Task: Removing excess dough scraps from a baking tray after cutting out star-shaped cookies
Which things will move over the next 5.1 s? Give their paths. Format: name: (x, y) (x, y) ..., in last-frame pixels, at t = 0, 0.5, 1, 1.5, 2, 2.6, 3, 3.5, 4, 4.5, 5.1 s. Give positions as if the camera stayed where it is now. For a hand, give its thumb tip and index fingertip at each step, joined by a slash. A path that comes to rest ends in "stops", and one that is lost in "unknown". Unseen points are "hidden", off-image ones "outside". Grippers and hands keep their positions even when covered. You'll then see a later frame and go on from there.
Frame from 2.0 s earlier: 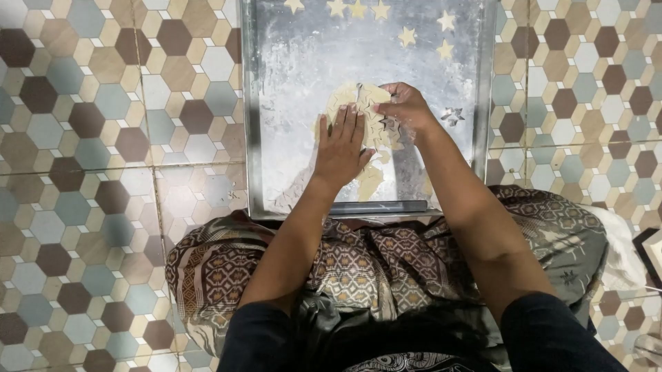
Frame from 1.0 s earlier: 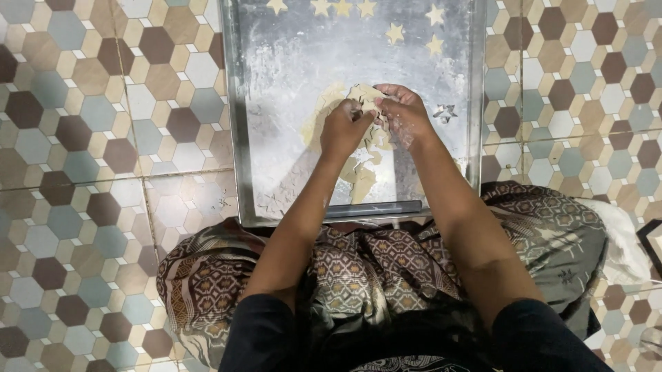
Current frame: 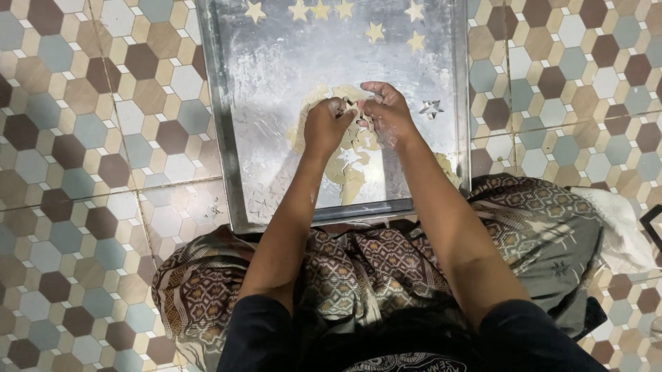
rolled dough sheet with star cuts: (350, 138) (345, 142) (344, 143) (344, 140) (337, 136) (330, 132) stops
dough star: (351, 107) (351, 109) (354, 107) (333, 98) (278, 12) stops
left hand: (353, 115)/(346, 110) (352, 111)/(348, 110) (352, 112)/(346, 112) (338, 104)/(332, 103) (300, 88)/(287, 79) (290, 163)/(284, 151) (296, 173)/(294, 164) (305, 189)/(305, 190) (328, 185)/(330, 188) (319, 184)/(323, 186) (317, 185)/(320, 187)
right hand: (361, 103)/(364, 86) (362, 109)/(368, 91) (356, 123)/(366, 99) (363, 115)/(369, 94) (359, 110)/(365, 95) (357, 117)/(361, 103) (365, 151)/(363, 141) (343, 192)/(350, 180) (338, 200)/(339, 200) (340, 173)/(338, 188) (335, 170)/(339, 187)

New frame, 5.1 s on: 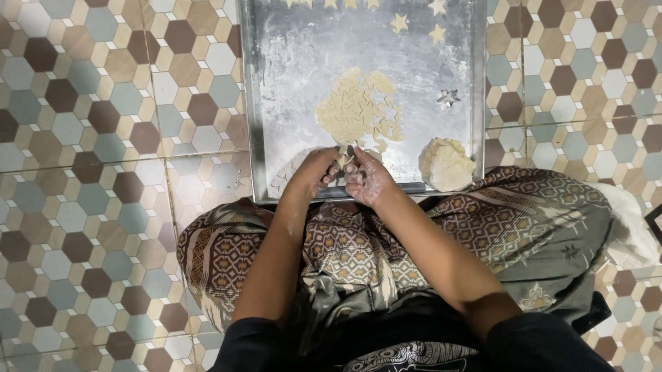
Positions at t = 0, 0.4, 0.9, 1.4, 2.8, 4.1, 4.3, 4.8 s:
dough star: (344, 158) (340, 153) (346, 157) (366, 160) outside stops
left hand: (340, 156)/(342, 159) (337, 150)/(337, 154) (336, 151)/(335, 160) (330, 150)/(328, 154) (325, 143)/(323, 144) (326, 126)/(326, 116) (333, 129)/(333, 110) (348, 130)/(345, 135)
right hand: (357, 145)/(359, 162) (354, 144)/(353, 164) (348, 154)/(356, 160) (372, 161)/(375, 169) (398, 134)/(399, 123) (376, 100)/(379, 96) (368, 118)/(375, 114) (355, 144)/(354, 147)

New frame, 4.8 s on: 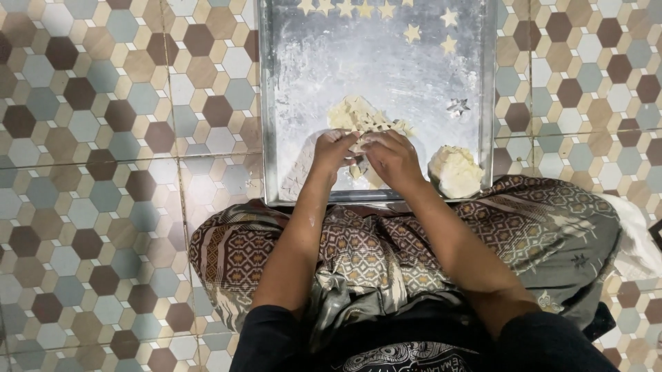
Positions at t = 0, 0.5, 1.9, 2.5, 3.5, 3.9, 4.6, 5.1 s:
rolled dough sheet with star cuts: (367, 122) (371, 121) (369, 121) (360, 113) (358, 110) (364, 130) (369, 137) (357, 131)
dough star: (361, 144) (361, 151) outside stops
small dough scrap: hidden hidden (410, 85) (379, 73) stops
dough star: hidden hidden hidden hidden hidden hidden (357, 109) (380, 75)
left hand: (357, 134)/(353, 139) (358, 145)/(353, 144) (336, 130)/(330, 121) (334, 133)/(330, 125) (337, 119)/(341, 107) (346, 119)/(348, 115) (362, 134)/(361, 130) (339, 124)/(340, 122)
right hand: (365, 147)/(364, 149) (376, 155)/(373, 156) (403, 92)/(404, 88) (382, 96)/(378, 82) (364, 123)/(363, 120) (362, 95)/(365, 83) (362, 112)/(365, 110) (377, 70)/(382, 74)

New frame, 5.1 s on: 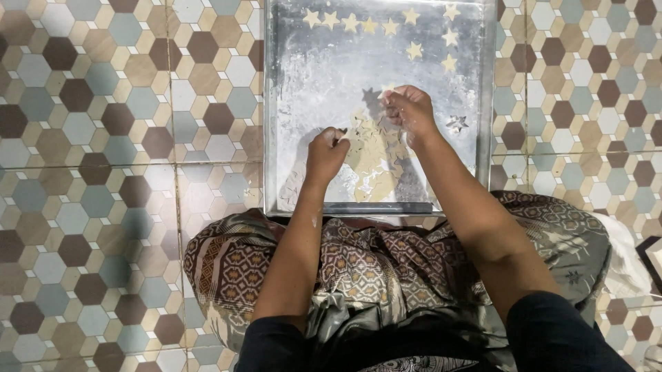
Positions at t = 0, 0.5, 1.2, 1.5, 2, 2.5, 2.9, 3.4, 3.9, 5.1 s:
rolled dough sheet with star cuts: (372, 150) (372, 150) (372, 150) (372, 150) (372, 150) (372, 150) (359, 155) (375, 165) stops
dough star: (389, 96) (403, 46) (381, 54) stops
small thin metal blade: (342, 131) (335, 134) hidden hidden hidden hidden hidden hidden hidden (336, 146)
left hand: (345, 142)/(347, 140) (338, 142)/(338, 139) (337, 144)/(338, 143) (338, 143)/(337, 141) (326, 141)/(323, 141) (325, 137)/(326, 134) (329, 137)/(336, 126) (337, 148)/(333, 144) stops
right hand: (387, 92)/(390, 96) (408, 50)/(413, 47) (368, 113)/(372, 112) (358, 122)/(360, 118) (393, 125)/(387, 115) (371, 142)/(366, 132) (371, 121)/(371, 119) (351, 146)/(351, 134) (349, 152)/(350, 141) (367, 146)/(373, 141)

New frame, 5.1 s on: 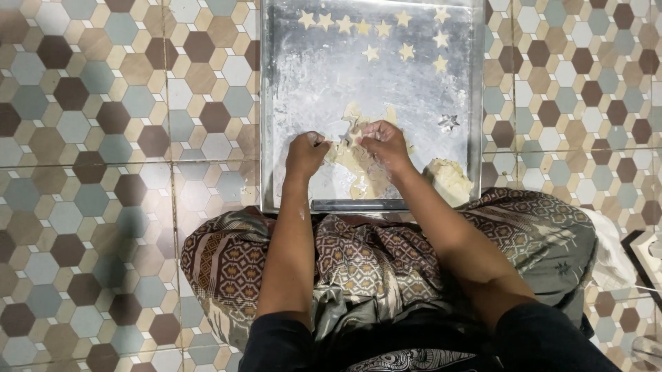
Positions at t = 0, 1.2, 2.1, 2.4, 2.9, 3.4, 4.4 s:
dough star: (354, 134) (434, 24) stops
left hand: (326, 145)/(323, 143) (330, 146)/(324, 140) (325, 146)/(321, 141) (333, 140)/(332, 139) (334, 143)/(335, 144) (333, 147)/(335, 147) (337, 150)/(335, 141)
right hand: (359, 140)/(365, 134) (410, 193)/(411, 183) (396, 197)/(391, 190) (368, 178)/(364, 168) (349, 157)/(347, 150) (344, 155)/(347, 158) (350, 147)/(355, 154)

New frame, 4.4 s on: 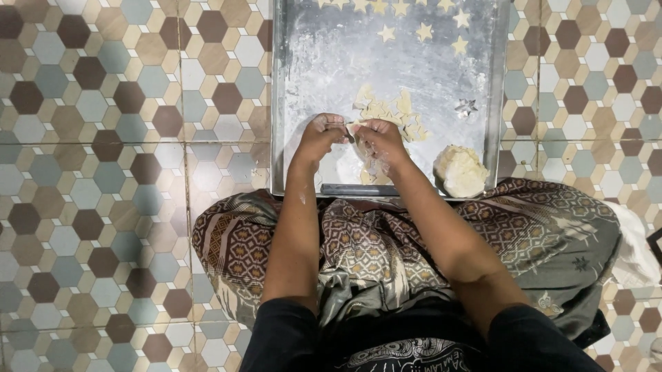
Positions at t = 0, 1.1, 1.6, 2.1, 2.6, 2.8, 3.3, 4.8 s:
dough star: (355, 128) (429, 26) stops
dough star: hidden (391, 124) outside (485, 6) stops
left hand: (343, 132)/(342, 123) (334, 132)/(329, 117) (333, 149)/(327, 132) (337, 152)/(331, 140) (336, 135)/(334, 125) (340, 127)/(339, 119) (344, 121)/(345, 114) (345, 121)/(345, 114)
right hand: (356, 128)/(360, 136) (392, 129)/(393, 133) outside (468, 131)/(469, 118) (413, 168)/(413, 154) (417, 162)/(415, 153) (391, 110)/(390, 104) (374, 131)/(380, 124)

